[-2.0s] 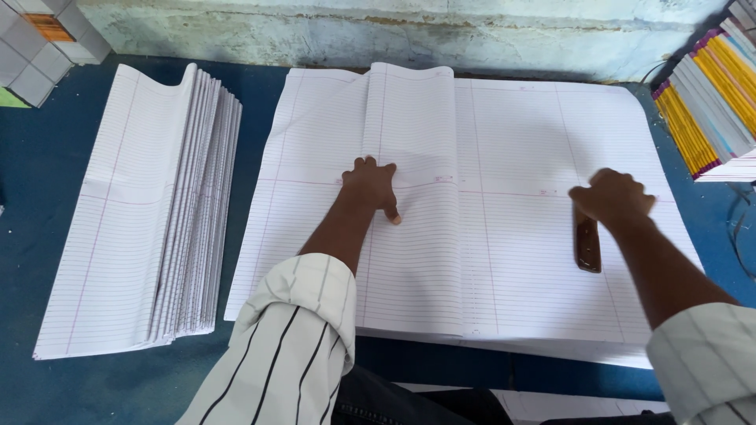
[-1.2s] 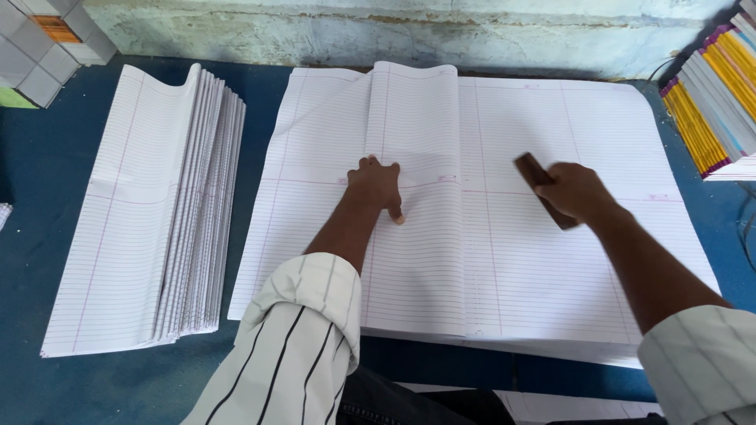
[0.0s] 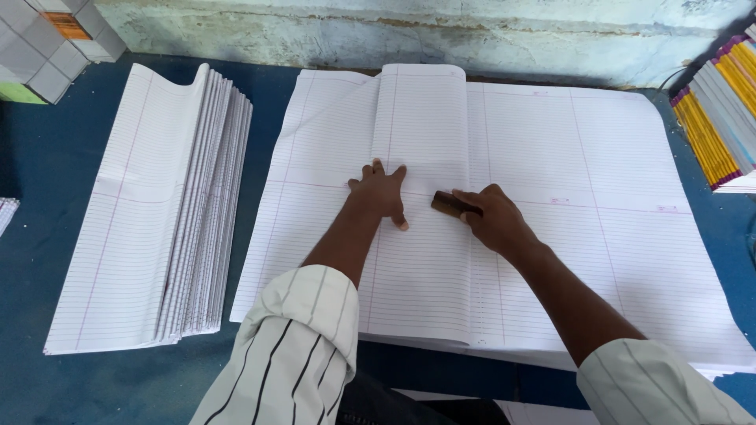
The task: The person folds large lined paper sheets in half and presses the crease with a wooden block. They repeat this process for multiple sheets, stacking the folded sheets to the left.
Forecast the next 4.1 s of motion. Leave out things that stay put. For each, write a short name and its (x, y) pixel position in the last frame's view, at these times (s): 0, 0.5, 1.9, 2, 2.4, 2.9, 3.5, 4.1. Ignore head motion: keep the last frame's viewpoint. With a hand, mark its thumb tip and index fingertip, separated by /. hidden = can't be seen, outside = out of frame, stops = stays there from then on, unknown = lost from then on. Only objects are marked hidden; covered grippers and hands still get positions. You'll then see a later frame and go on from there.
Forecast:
dark brown wooden block: (461, 209) (460, 193) (459, 146) (458, 141) (459, 127) (459, 110) (462, 96) (465, 86)
right hand: (463, 217)/(456, 193) (463, 203)/(457, 178) (457, 154)/(456, 134) (458, 150)/(457, 129) (459, 136)/(459, 116) (459, 120)/(461, 99) (461, 104)/(465, 85) (462, 94)/(472, 76)

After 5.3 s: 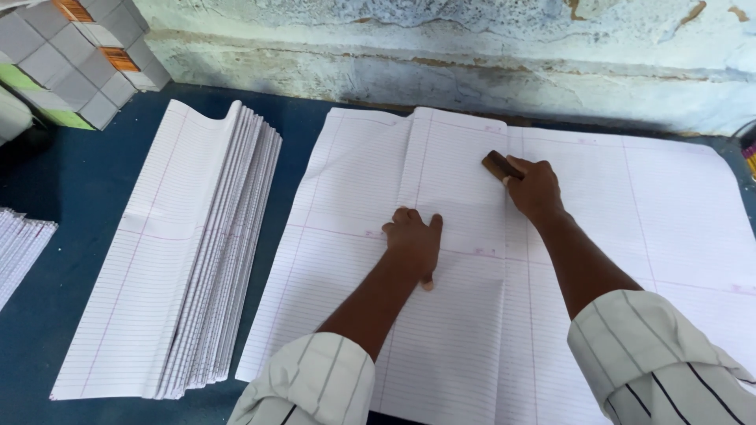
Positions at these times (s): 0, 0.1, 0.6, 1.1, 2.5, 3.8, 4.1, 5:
dark brown wooden block: (508, 172) (508, 177) (505, 200) (503, 220) (502, 256) (506, 306) (508, 318) (515, 363)
left hand: (428, 291)/(433, 214) (428, 290)/(433, 214) (428, 292)/(430, 219) (429, 288)/(425, 232) (408, 314)/(424, 236) (407, 315)/(394, 242) (408, 314)/(395, 247) (411, 310)/(392, 267)
right hand: (505, 180)/(510, 158) (505, 185)/(508, 163) (501, 208)/(503, 187) (503, 229)/(503, 205) (503, 266)/(499, 240) (507, 320)/(500, 289) (509, 332)/(500, 300) (518, 375)/(506, 341)

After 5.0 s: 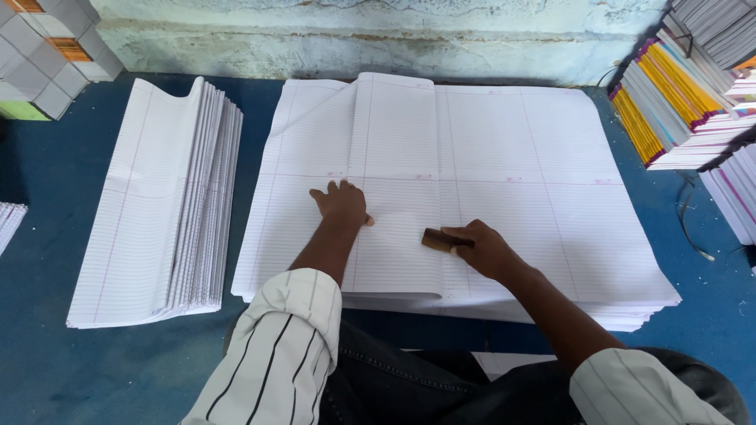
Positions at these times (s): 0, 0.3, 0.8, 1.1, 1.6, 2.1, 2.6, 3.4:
dark brown wooden block: (451, 243) (451, 253) (450, 276) (451, 280) (452, 283) (458, 261) (600, 204) (680, 253)
left hand: (371, 225)/(352, 197) (371, 224)/(351, 202) (371, 222)/(347, 204) (373, 222)/(345, 199) (372, 221)/(345, 202) (370, 222)/(340, 213) stops
right hand: (454, 250)/(443, 230) (457, 260)/(438, 239) (459, 279)/(440, 266) (460, 281)/(440, 273) (461, 288)/(442, 276) (466, 267)/(457, 258) (599, 202)/(597, 184) (685, 249)/(688, 247)

